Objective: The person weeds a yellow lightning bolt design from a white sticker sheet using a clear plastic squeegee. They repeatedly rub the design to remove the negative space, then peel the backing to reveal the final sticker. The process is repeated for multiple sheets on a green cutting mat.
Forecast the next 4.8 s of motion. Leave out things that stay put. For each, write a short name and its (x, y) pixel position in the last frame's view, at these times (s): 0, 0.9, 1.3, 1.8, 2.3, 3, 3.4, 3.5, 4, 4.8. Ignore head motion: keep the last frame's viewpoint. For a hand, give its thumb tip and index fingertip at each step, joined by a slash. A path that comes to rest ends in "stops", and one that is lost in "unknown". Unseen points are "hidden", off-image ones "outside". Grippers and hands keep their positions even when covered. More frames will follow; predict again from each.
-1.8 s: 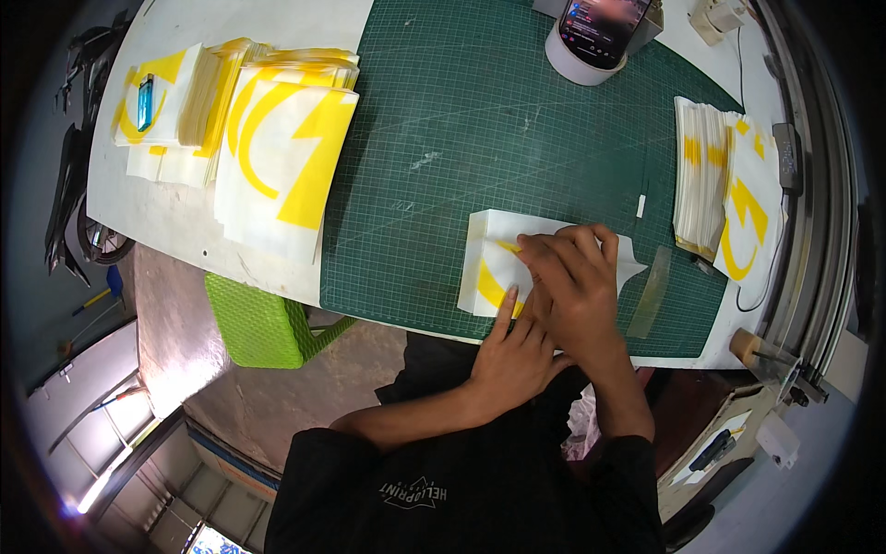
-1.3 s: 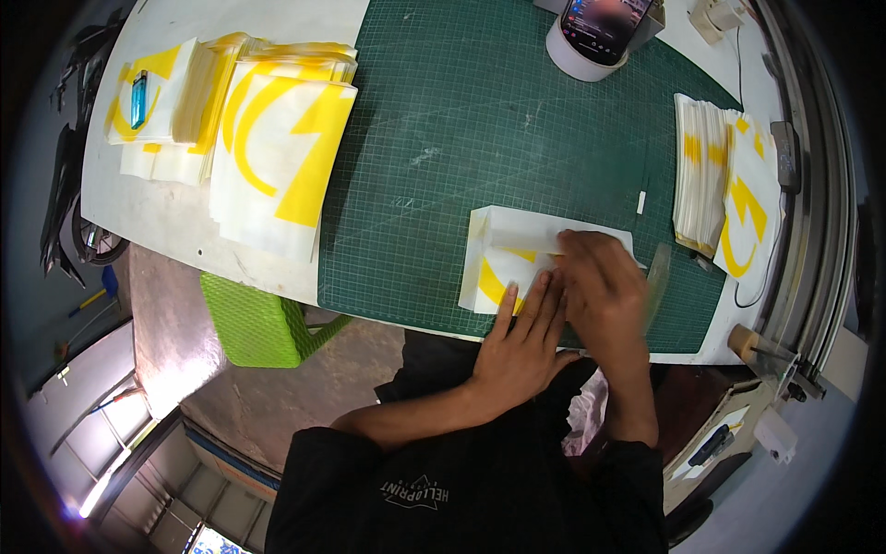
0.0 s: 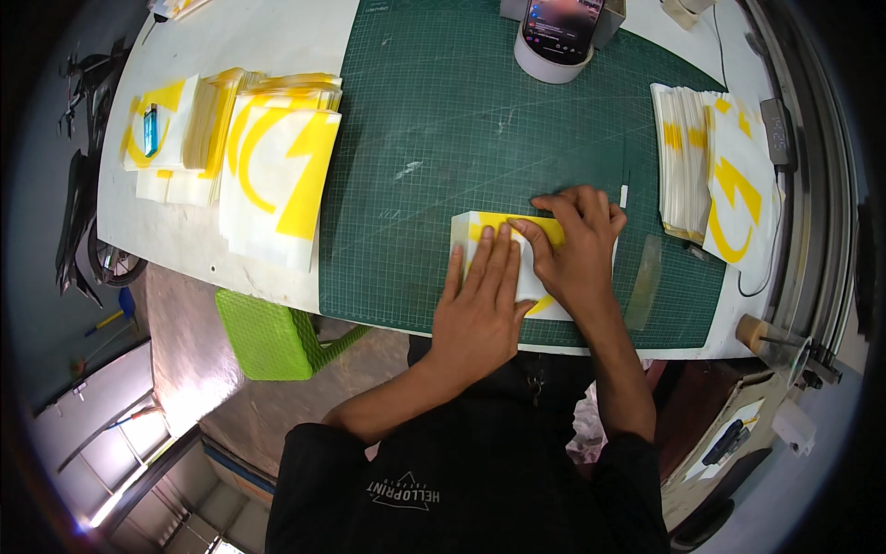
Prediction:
white paper bag sheet with yellow lightning logo: (532, 265) (536, 264) (542, 256) (534, 255) (535, 258) (544, 267) (528, 247) (523, 245) (523, 233) (522, 228)
clear plastic squeegee: (644, 283) (644, 284) (644, 285) (593, 243) (656, 288) (554, 289) (525, 361) (540, 359) (535, 318) (549, 276)
left hand: (527, 303)/(512, 245) (522, 296)/(481, 220) (520, 295)/(485, 226) (503, 294)/(476, 224) (503, 293)/(477, 227) (554, 243)/(565, 237) (523, 259)/(536, 209) (519, 262)/(526, 200) (529, 263)/(536, 202) (495, 309)/(537, 224)
right hand: (521, 225)/(535, 206) (581, 284)/(610, 237) (629, 298)/(653, 295) (579, 246)/(585, 232) (635, 297)/(650, 288) (544, 314)/(552, 287) (528, 379)/(526, 360) (544, 375)/(540, 359) (542, 336)/(534, 321) (555, 287)/(568, 265)

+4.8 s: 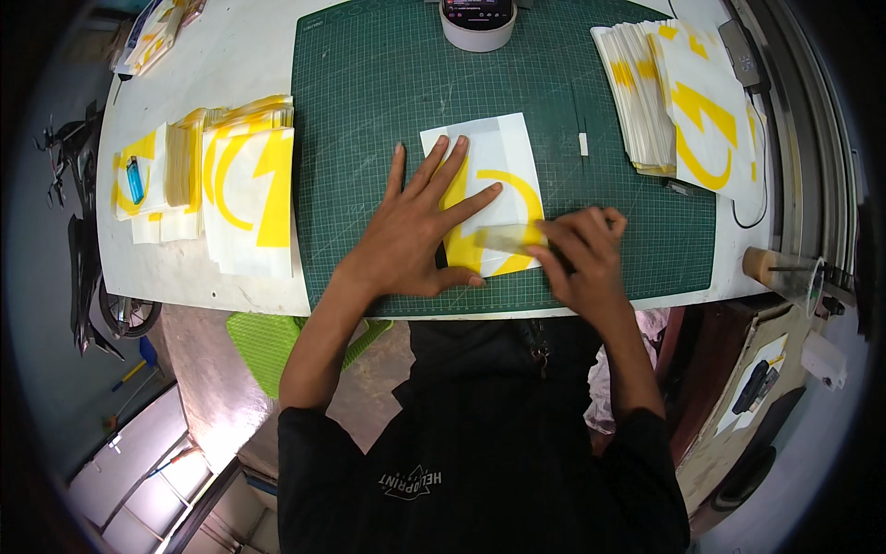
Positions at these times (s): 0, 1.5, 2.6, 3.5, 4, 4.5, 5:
clear plastic squeegee: (515, 237) (548, 292) (500, 305) (586, 273) (566, 278) (496, 305) (531, 301)
left hand: (478, 283)/(500, 190) (478, 270)/(482, 189) (471, 265)/(478, 189) (484, 265)/(476, 186) (509, 249)/(474, 188) (503, 247)/(473, 186) (509, 245)/(479, 175)
right hand: (534, 251)/(541, 225) (551, 308)/(564, 291) (510, 322)/(520, 302) (586, 294)/(603, 279) (573, 302)/(587, 286) (505, 322)/(515, 304) (543, 307)/(553, 290)

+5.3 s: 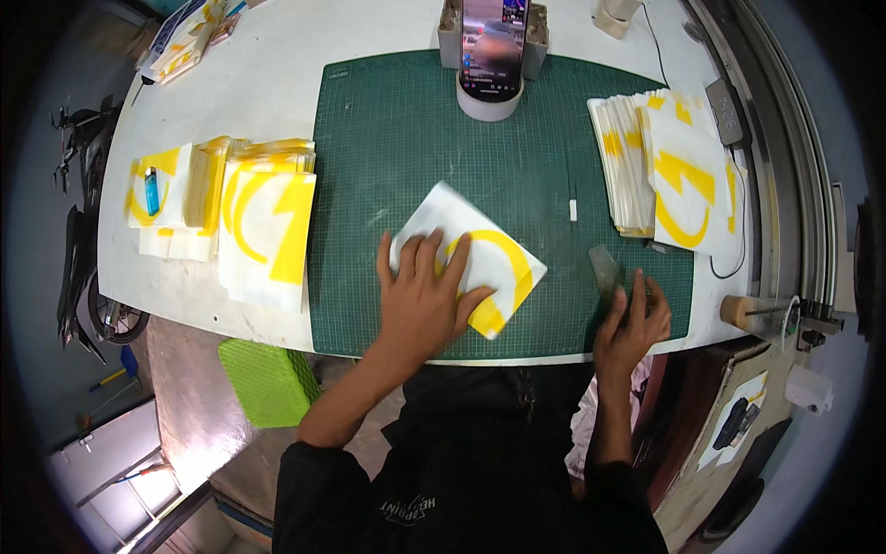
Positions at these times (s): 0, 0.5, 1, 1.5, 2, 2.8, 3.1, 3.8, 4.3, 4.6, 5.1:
white paper bag sheet with yellow lightning logo: (468, 260) (466, 282) (472, 302) (274, 259) (267, 228) (256, 229) stops
left hand: (486, 291)/(465, 240) (462, 312)/(442, 278) (472, 285)/(462, 261) (281, 236)/(228, 216) (302, 221)/(255, 193) (517, 462)/(548, 402) (510, 532)/(570, 464) (522, 458)/(587, 390) (533, 443)/(560, 407) (513, 513)/(568, 468) (532, 420)/(575, 369)
right hand: (608, 296)/(631, 279) (520, 325)/(548, 296) (557, 328)/(574, 312) (571, 340)/(584, 317) (563, 348)/(573, 328) (646, 487)/(547, 375) (644, 411)/(532, 346) (559, 494)/(473, 445) (710, 491)/(565, 474) (661, 435)/(542, 379) (584, 503)/(509, 443)

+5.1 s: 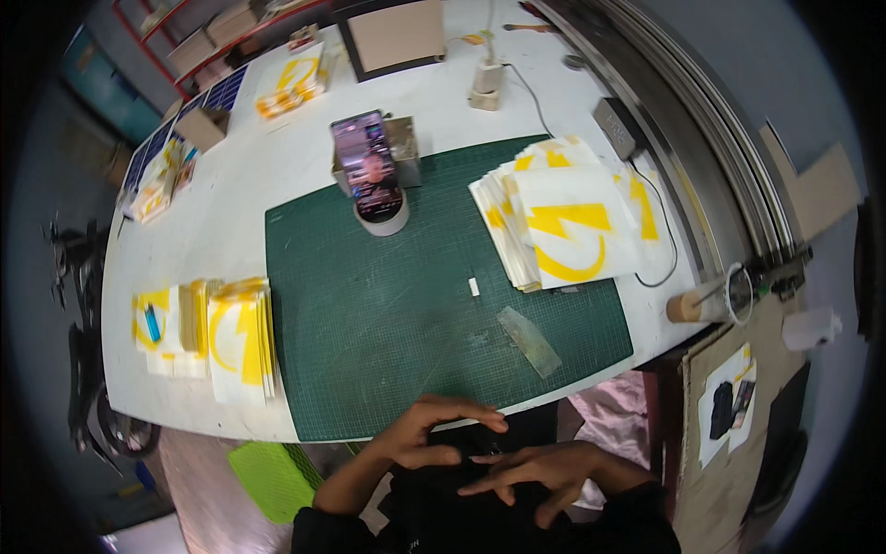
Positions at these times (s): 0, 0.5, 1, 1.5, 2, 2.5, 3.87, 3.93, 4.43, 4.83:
white paper bag sheet with yellow lightning logo: (572, 229) (572, 229) (577, 238) (439, 351) (401, 383) (431, 359) (417, 338) (422, 337) (415, 322) (417, 322)
left hand: (459, 463)/(498, 417) (507, 485)/(535, 452) (531, 484)/(548, 452) (387, 360)/(402, 347) (364, 390)/(361, 371) (357, 363)/(347, 345) (363, 357)/(380, 339) (376, 368)/(381, 339) (387, 360)/(358, 327) (399, 366)/(359, 322)
right hand: (545, 529)/(463, 489) (588, 317)/(591, 282) (601, 290)/(600, 280) (485, 407)/(482, 380) (456, 352)/(446, 340) (527, 348)/(537, 336) (472, 382)/(465, 346) (472, 371)/(473, 335) (457, 336)/(472, 283) (468, 340)/(485, 286)

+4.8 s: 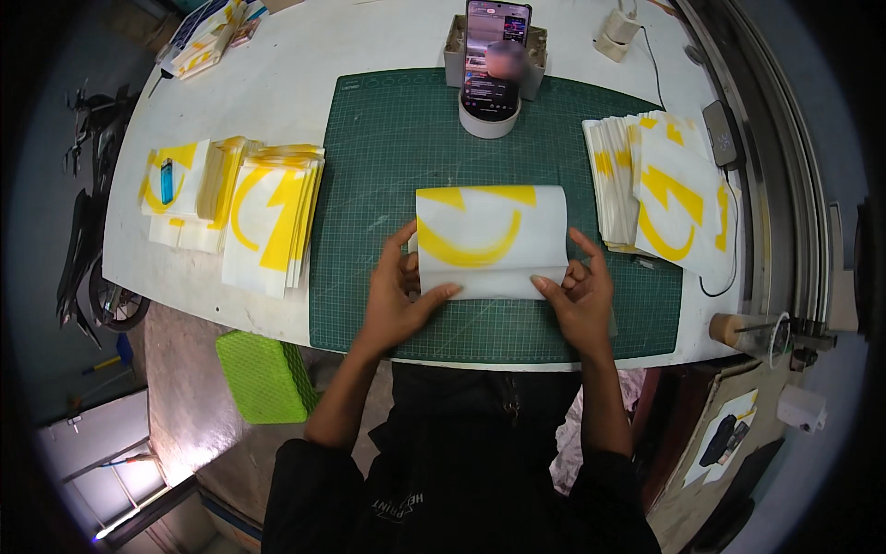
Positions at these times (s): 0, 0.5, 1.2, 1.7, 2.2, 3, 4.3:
left hand: (451, 286)/(421, 223) (435, 287)/(408, 229) (497, 329)/(496, 282) (498, 331)/(499, 281) (500, 335)/(499, 288) (493, 335)/(497, 285) (448, 333)/(432, 280)
right hand: (536, 279)/(568, 228) (536, 287)/(564, 238) (560, 304)/(578, 278) (510, 328)/(531, 297) (502, 339)/(522, 302) (499, 336)/(518, 301) (461, 341)/(470, 303)

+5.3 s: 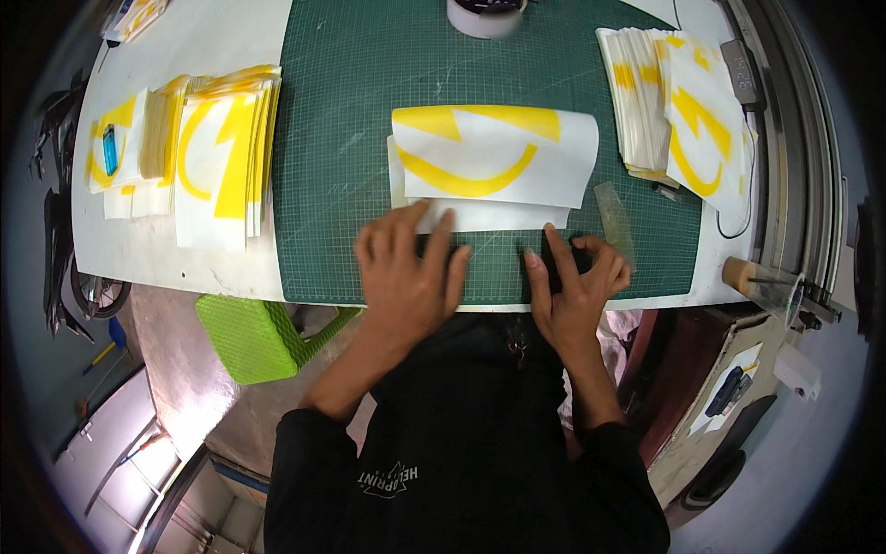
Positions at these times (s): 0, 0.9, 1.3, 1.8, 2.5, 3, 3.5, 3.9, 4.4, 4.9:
white paper bag sheet with yellow lightning logo: (491, 168) (490, 186) (490, 179) (496, 179) (487, 206) stops
left hand: (456, 252)/(447, 211) (467, 250)/(478, 195) (466, 250)/(464, 128) (473, 255)/(463, 128) (444, 272)/(463, 241) (475, 287)/(468, 245) (463, 287)/(455, 247) (442, 256)/(456, 227) (438, 257)/(459, 232) (464, 286)/(461, 247)
right hand: (531, 259)/(546, 232) (507, 241)/(516, 185) (497, 248)/(496, 131) (522, 235)/(558, 125) (515, 269)/(511, 248) (503, 279)/(509, 252) (504, 280)/(512, 254) (518, 259)/(509, 239) (509, 260)/(503, 244) (495, 283)/(501, 252)

